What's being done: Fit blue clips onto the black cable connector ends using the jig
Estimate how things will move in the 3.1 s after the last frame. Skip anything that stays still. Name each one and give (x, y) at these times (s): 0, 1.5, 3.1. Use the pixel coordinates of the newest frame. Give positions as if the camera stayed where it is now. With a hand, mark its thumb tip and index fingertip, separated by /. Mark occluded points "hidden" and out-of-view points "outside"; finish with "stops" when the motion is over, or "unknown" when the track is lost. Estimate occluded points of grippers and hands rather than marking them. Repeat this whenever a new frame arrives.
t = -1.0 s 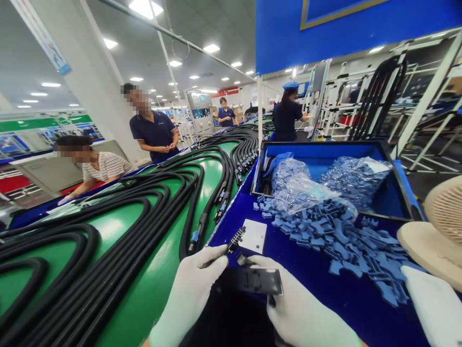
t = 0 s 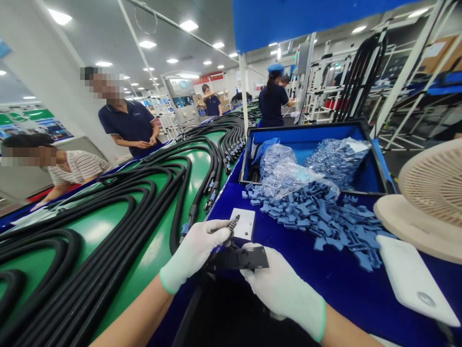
black corrugated cable with connector: (225, 243) (240, 253) (225, 208)
left hand: (232, 228)/(237, 223) (241, 259)/(248, 231) (235, 192)/(231, 188)
right hand: (247, 263)/(240, 264) (250, 275)/(239, 233) (278, 223)/(269, 213)

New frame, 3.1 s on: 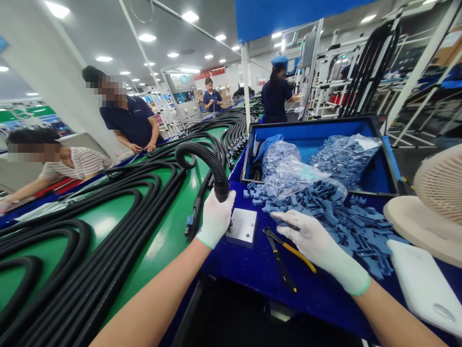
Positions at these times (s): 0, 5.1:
yellow-handled pliers: (282, 251) (238, 270)
black corrugated cable with connector: (225, 210) (187, 226)
left hand: (236, 193)/(231, 188) (191, 266)/(201, 250)
right hand: (281, 226)/(272, 215) (238, 292)/(223, 273)

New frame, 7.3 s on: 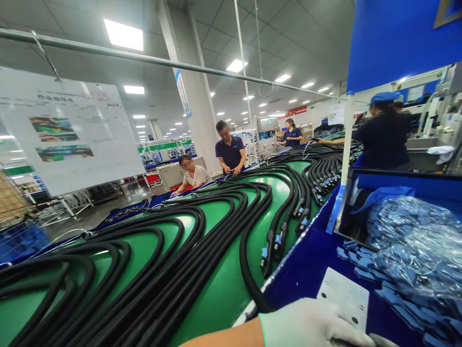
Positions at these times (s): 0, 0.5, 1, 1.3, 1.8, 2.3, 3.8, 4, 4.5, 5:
black corrugated cable with connector: (334, 339) outside outside outside outside outside (372, 276) (369, 278) (369, 277) (251, 289)
blue plastic clip: hidden hidden hidden hidden hidden hidden (415, 327) (341, 283) (315, 261) (244, 290)

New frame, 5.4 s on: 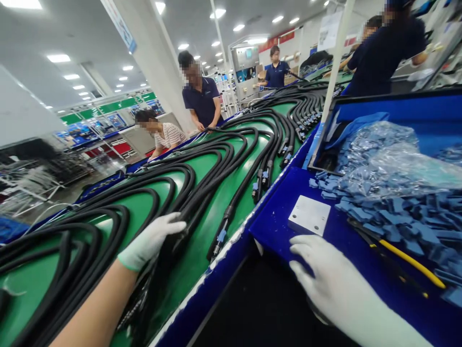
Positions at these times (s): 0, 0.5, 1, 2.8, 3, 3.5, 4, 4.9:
yellow-handled pliers: (386, 253) (386, 253) (386, 253) (386, 253) (386, 253) (386, 253) (375, 233) (334, 241)
black corrugated cable with connector: (165, 258) (205, 241) (261, 288) hidden (261, 267) (283, 283) (295, 233) (310, 236)
left hand: (186, 226)/(189, 218) (186, 167)/(183, 167) (252, 286)/(258, 285) unknown
right hand: (296, 261)/(290, 253) (209, 280)/(212, 237) (282, 322)/(279, 321) (283, 295)/(282, 262) (278, 295)/(272, 261) (302, 312)/(293, 289) (387, 255)/(382, 249) (352, 271)/(328, 253)

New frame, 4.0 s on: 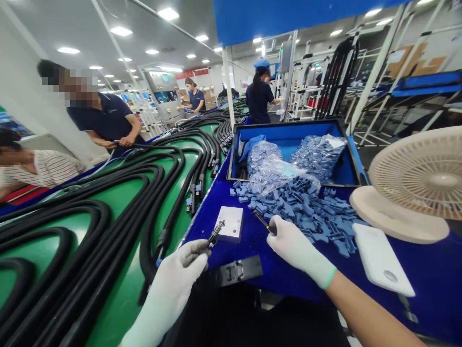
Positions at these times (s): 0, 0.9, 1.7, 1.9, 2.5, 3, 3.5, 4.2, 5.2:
yellow-handled pliers: (266, 224) (229, 247) (243, 241) (248, 243) (267, 250) stops
black corrugated cable with connector: (208, 253) (218, 249) (229, 239) (231, 241) (248, 258) (242, 260) (202, 210) hidden (98, 341)
blue plastic clip: hidden hidden hidden hidden hidden hidden (266, 211) (236, 218) (97, 341)
left hand: (208, 252)/(209, 243) (212, 241)/(216, 235) (229, 223)/(230, 218) (229, 224)/(233, 215) (239, 262)/(254, 240) (217, 249)/(224, 250) (210, 192)/(208, 187) unknown
right hand: (273, 236)/(271, 234) (248, 264)/(231, 258) (256, 254)/(249, 253) (260, 257)/(253, 232) (250, 282)/(238, 234) (245, 281)/(245, 252) (269, 226)/(267, 224) (238, 225)/(237, 226) (218, 224)/(218, 223)

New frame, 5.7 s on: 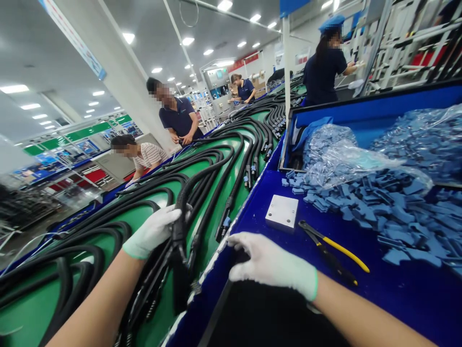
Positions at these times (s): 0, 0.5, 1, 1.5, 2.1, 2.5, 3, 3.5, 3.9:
yellow-handled pliers: (328, 250) (328, 250) (328, 230) (321, 234) (315, 237) (337, 227) (400, 244) stops
black corrugated cable with connector: (182, 265) (271, 272) (269, 218) (281, 225) (286, 223) (286, 214) (320, 243) (320, 253) (295, 250)
left hand: (181, 210)/(191, 207) (253, 266)/(269, 264) (278, 221)/(275, 212) (284, 222)/(284, 214) (299, 212)/(299, 205) (298, 203)/(297, 196) (317, 245)/(337, 247) (317, 264)/(329, 223) (276, 221)/(281, 221)
right hand: (233, 275)/(228, 241) (288, 307)/(280, 288) (334, 249)/(333, 249) (318, 261)/(290, 233) (308, 243)/(307, 242) (341, 254)/(328, 231) (330, 266)/(324, 229) (339, 277)/(318, 229) (313, 275)/(305, 245)

